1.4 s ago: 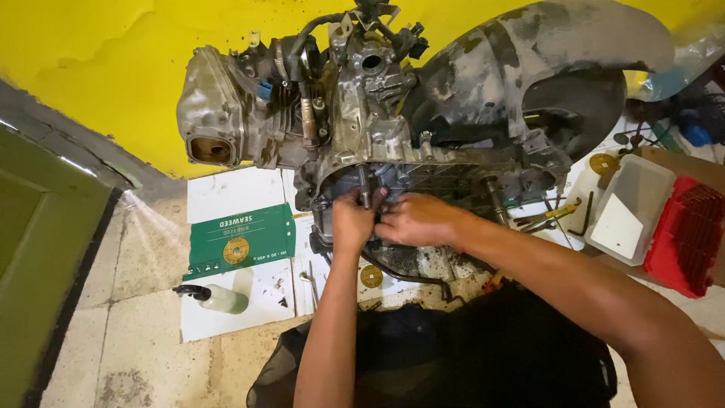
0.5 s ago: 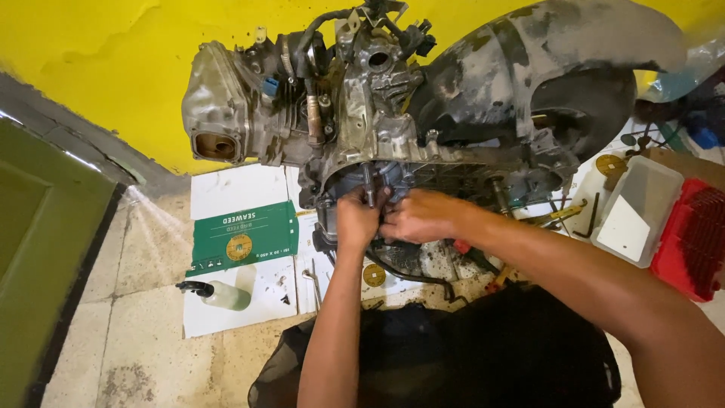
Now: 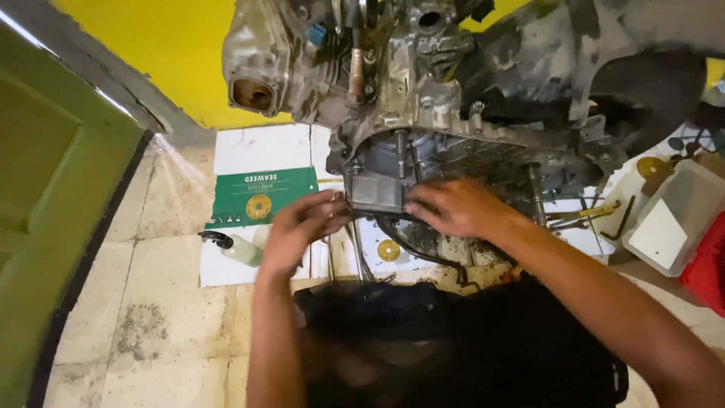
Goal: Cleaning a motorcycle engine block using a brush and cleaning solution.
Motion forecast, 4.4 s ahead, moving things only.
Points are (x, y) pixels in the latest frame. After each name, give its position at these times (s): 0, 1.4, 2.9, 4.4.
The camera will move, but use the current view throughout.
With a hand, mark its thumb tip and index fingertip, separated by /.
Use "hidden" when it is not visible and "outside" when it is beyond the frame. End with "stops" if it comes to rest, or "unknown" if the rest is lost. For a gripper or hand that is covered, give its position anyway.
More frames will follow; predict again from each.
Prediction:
thin metal screwdriver: (416, 172) (420, 188) (420, 218) (421, 157)
small metal screw: hidden (305, 231) (410, 197) hidden
left hand: (328, 209)/(332, 194) (309, 237)/(302, 230) (406, 192)/(403, 190) (438, 135)/(425, 142)
right hand: (416, 212)/(414, 202) (410, 196)/(409, 196) (434, 243)/(416, 239) (422, 154)/(419, 174)

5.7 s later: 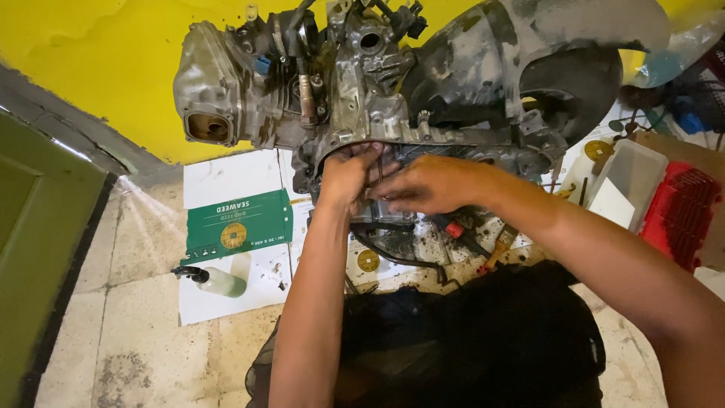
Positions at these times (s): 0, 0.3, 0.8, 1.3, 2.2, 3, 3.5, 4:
right hand: (395, 208)/(382, 203) (383, 196)/(389, 203) (384, 200)/(398, 202) (397, 211)/(382, 200) (393, 200)/(380, 207) (398, 213)/(385, 205) (373, 203)/(386, 209) (394, 214)/(372, 215)

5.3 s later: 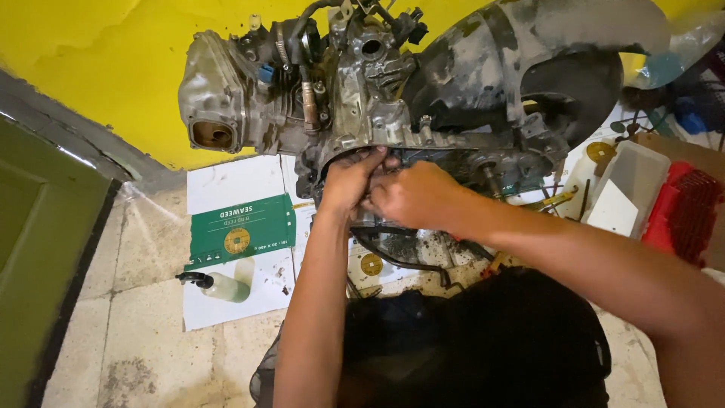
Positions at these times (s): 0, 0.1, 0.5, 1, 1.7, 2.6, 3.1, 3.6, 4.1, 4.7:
left hand: (388, 147)/(384, 159) (390, 147)/(385, 158) (380, 151)/(376, 162) (386, 149)/(381, 159) (380, 149)/(377, 157) (385, 150)/(381, 160) (384, 147)/(382, 158) (345, 183)/(349, 180) (292, 285)/(279, 281) (286, 291)/(278, 294)
right hand: (383, 196)/(390, 197) (375, 198)/(396, 201) (397, 207)/(375, 202) (375, 200)/(383, 204) (371, 207)/(390, 196) (374, 203)/(391, 202) (382, 212)/(393, 195) (384, 203)/(395, 209) (386, 205)/(376, 201) (398, 192)/(381, 202)

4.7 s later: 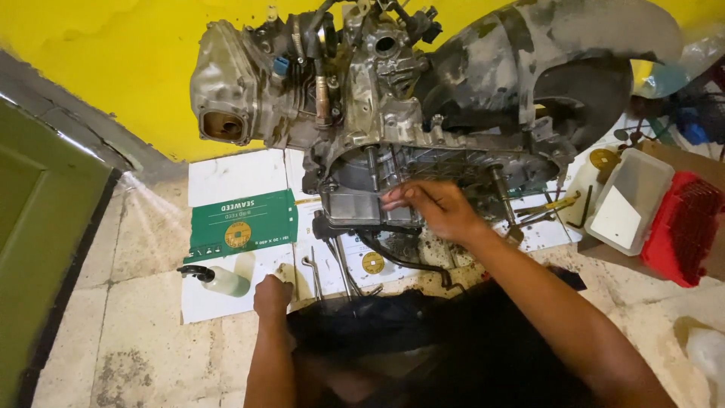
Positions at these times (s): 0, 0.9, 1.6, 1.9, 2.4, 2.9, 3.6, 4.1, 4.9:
thin metal screwdriver: (397, 184) (416, 248) (407, 271) (406, 272) (400, 295) (365, 238) (361, 187) stops
small metal screw: hidden (300, 259) (365, 260) (363, 263) hidden hidden hidden hidden hidden
left hand: (287, 286)/(278, 290) (303, 266)/(296, 261) (361, 274)/(360, 258) (362, 275)/(360, 262) (353, 273)/(359, 264) (351, 186)/(364, 193) (344, 151)/(349, 153) (342, 156)/(346, 153) (345, 144)/(349, 148)
right hand: (406, 189)/(389, 199) (424, 267)/(419, 278) (462, 276)/(454, 297) (455, 273)/(443, 290) (450, 295)/(434, 324) (373, 290)/(356, 271) (373, 216)/(362, 210) (373, 204)/(362, 206) (376, 200)/(366, 199)

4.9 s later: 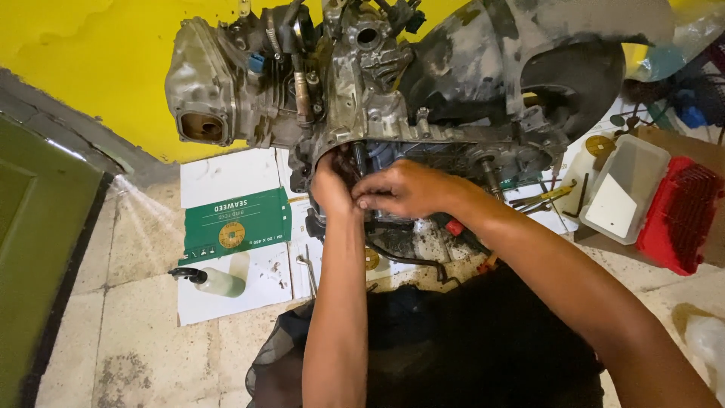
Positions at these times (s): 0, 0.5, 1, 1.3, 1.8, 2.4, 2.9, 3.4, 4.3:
left hand: (335, 144)/(340, 148) (335, 161)/(339, 156) (333, 162)/(335, 158) (333, 166)/(336, 162) (330, 165)/(337, 160) (332, 166)/(341, 164) stops
right hand: (365, 200)/(356, 200) (346, 197)/(344, 201) (360, 218)/(351, 210) (361, 219)/(363, 207) (335, 211)/(359, 214) (355, 217)/(351, 205) (361, 209)/(362, 203) (344, 202)/(346, 209) (349, 212)/(338, 210)

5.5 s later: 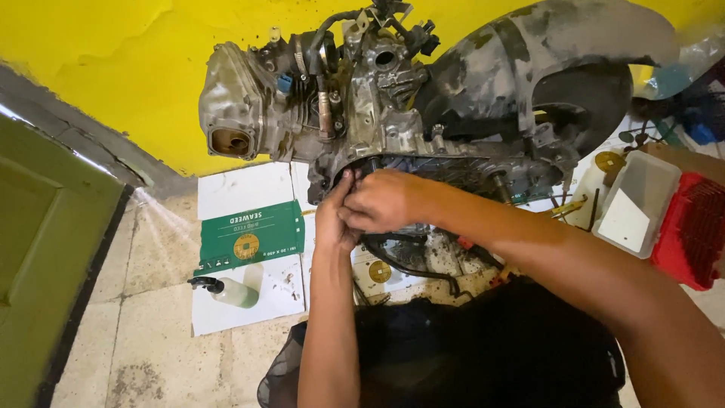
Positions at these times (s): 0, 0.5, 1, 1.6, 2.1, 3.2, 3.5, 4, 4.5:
right hand: (350, 228)/(368, 218) (352, 230)/(370, 218) (362, 232)/(359, 216) (361, 228)/(356, 212) (361, 221)/(349, 220) (347, 217)/(369, 213) (361, 225)/(345, 218) (357, 229)/(356, 217) (362, 225)/(346, 219)

